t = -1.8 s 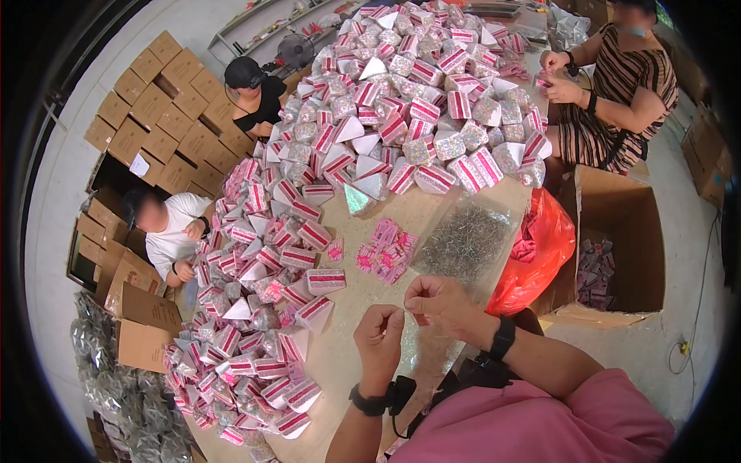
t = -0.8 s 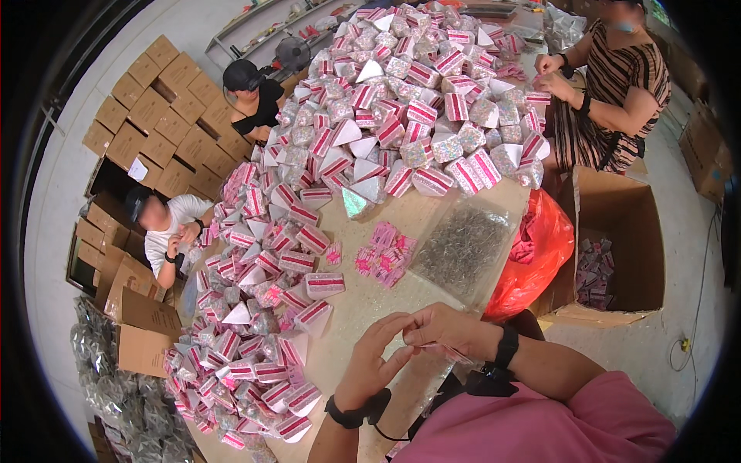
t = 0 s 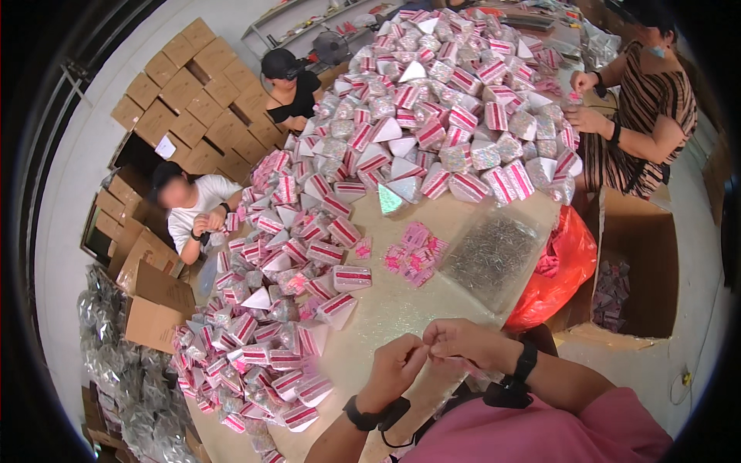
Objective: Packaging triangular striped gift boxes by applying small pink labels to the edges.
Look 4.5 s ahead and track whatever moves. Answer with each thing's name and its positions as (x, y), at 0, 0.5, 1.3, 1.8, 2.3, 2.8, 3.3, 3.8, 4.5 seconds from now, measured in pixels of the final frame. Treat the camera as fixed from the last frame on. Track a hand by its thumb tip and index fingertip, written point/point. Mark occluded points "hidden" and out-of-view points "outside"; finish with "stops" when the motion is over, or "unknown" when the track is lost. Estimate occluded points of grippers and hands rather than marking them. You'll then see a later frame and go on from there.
triangular striped gift box: (390, 200) (390, 200) (390, 196) (375, 206) (386, 330) (394, 366) (394, 357) (389, 352) (386, 354)
small pink label: (446, 360) hidden hidden hidden hidden hidden (417, 356) stops
left hand: (427, 347)/(423, 349) (421, 332)/(422, 341) (392, 200)/(371, 203) (375, 208)/(379, 211) (349, 324)/(394, 310) (367, 346)/(412, 331) (403, 373)/(395, 333) (410, 371)/(379, 336) (413, 368)/(370, 337)
right hand: (429, 351)/(428, 349) (429, 346)/(431, 335) (453, 336)/(452, 336) (456, 332)/(453, 333) (433, 345)/(429, 340) (416, 372)/(408, 363) (418, 361)/(414, 353) (424, 369)/(417, 361) (429, 368)/(431, 366)

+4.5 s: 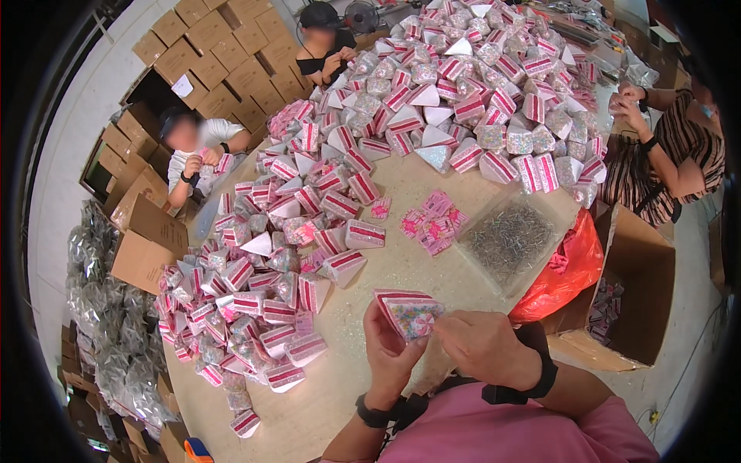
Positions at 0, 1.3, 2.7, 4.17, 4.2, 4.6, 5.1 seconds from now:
triangular striped gift box: (408, 315) (239, 261) hidden hidden hidden hidden hidden
small pink label: (423, 324) hidden (266, 238) stops
left hand: (428, 336)/(385, 296) (259, 284)/(248, 274) (438, 211)/(435, 210) (403, 293)/(404, 300) (402, 294)/(403, 303) (403, 300)/(403, 308) (409, 298)/(414, 303)
right hand: (447, 337)/(451, 335) (502, 254)/(498, 248) (520, 241)/(517, 237) (511, 238)/(502, 231) (511, 239)/(501, 231) (506, 237)/(504, 232) (515, 224)/(510, 225)

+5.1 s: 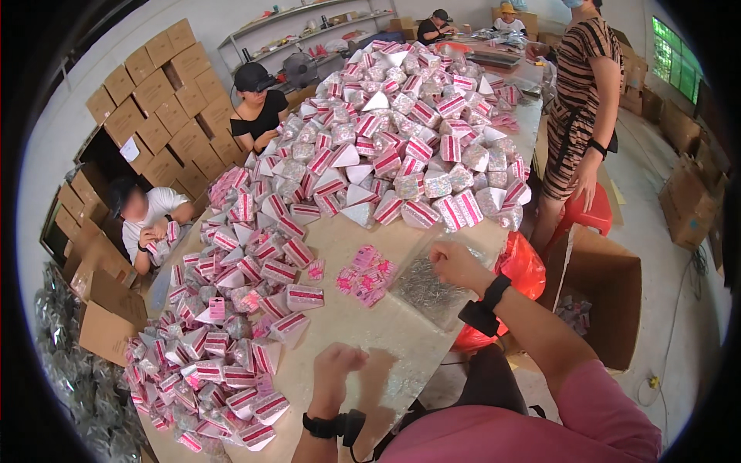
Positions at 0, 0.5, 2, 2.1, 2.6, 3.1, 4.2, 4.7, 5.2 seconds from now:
triangular striped gift box: (298, 253) (298, 253) (298, 253) (298, 253) (298, 253) (298, 253) (298, 253) (298, 253) (293, 229)
small pink label: (363, 358) (371, 358) (382, 351) (383, 351) (392, 374) hidden hidden hidden hidden
left hand: (351, 349)/(357, 353) (363, 351)/(368, 356) (377, 355)/(375, 350) (377, 353)/(374, 351) (372, 367)/(370, 347) (361, 374)/(359, 377) (328, 295)/(325, 297) (299, 277)/(293, 267) (305, 252)/(302, 239)
right hand: (441, 264)/(436, 266) (441, 268)/(433, 268) (386, 338)/(380, 338) (385, 339)/(379, 340) (377, 361)/(378, 368) (372, 372)/(375, 376) (401, 353)/(400, 355) (398, 364)/(399, 365) (394, 371)/(393, 374)

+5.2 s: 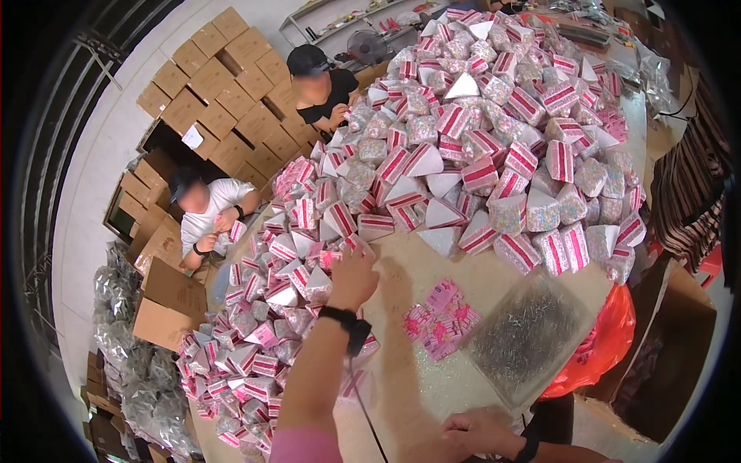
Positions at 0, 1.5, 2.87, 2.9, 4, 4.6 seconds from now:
triangular striped gift box: (358, 248) (354, 314) (352, 314) (355, 322) (437, 420) (431, 424)
left hand: (371, 276)/(369, 260) (351, 323)/(349, 304) (322, 319)/(348, 298) (318, 334)/(347, 310) (432, 454)/(424, 411) (440, 455)/(416, 414)
right hand: (444, 436)/(443, 436) (453, 423)/(451, 423) (444, 425)/(444, 426) (444, 425)/(443, 426) outside/(457, 455) outside/(459, 456)

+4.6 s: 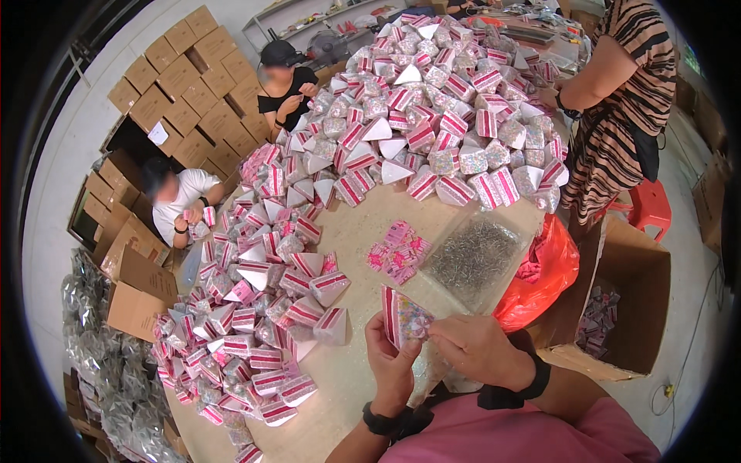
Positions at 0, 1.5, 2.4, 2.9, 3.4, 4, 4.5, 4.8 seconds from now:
triangular striped gift box: (404, 318) (401, 320) (400, 322) (356, 326) (347, 279) hidden hidden hidden
triangular striped gift box: hidden hidden hidden hidden (547, 167) (547, 167) (542, 153) (536, 145)
left hand: (418, 338)/(390, 311) (424, 333)/(380, 316) (421, 336)/(381, 318) (364, 334)/(345, 322) (355, 315)/(316, 274) (583, 250)/(581, 225) (552, 219)/(544, 183) (545, 203)/(535, 170)
right hand: (437, 341)/(435, 332) (437, 330)/(443, 329) (436, 327)/(437, 323) (413, 332)/(413, 331) (517, 233)/(512, 231) (577, 180)/(582, 171) (543, 153)/(552, 142) (537, 144)/(547, 138)

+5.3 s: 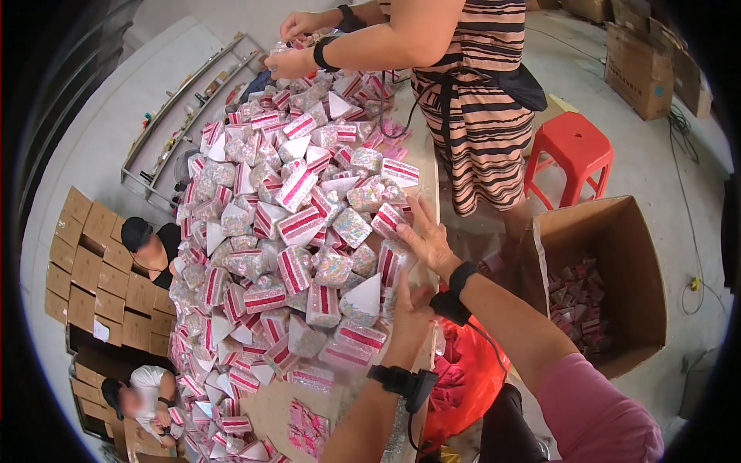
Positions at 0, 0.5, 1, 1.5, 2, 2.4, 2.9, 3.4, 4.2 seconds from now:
left hand: (432, 311)/(399, 271) (439, 314)/(414, 274) (478, 363)/(460, 321) outside outside outside outside (282, 453)/(277, 442) (250, 455)/(251, 447)
right hand: (396, 227)/(409, 199) (406, 227)/(420, 197) (439, 229)/(436, 220) (385, 438)/(372, 427) (377, 435)/(371, 431) (372, 421)/(368, 417) (363, 440)/(366, 441) outside outside

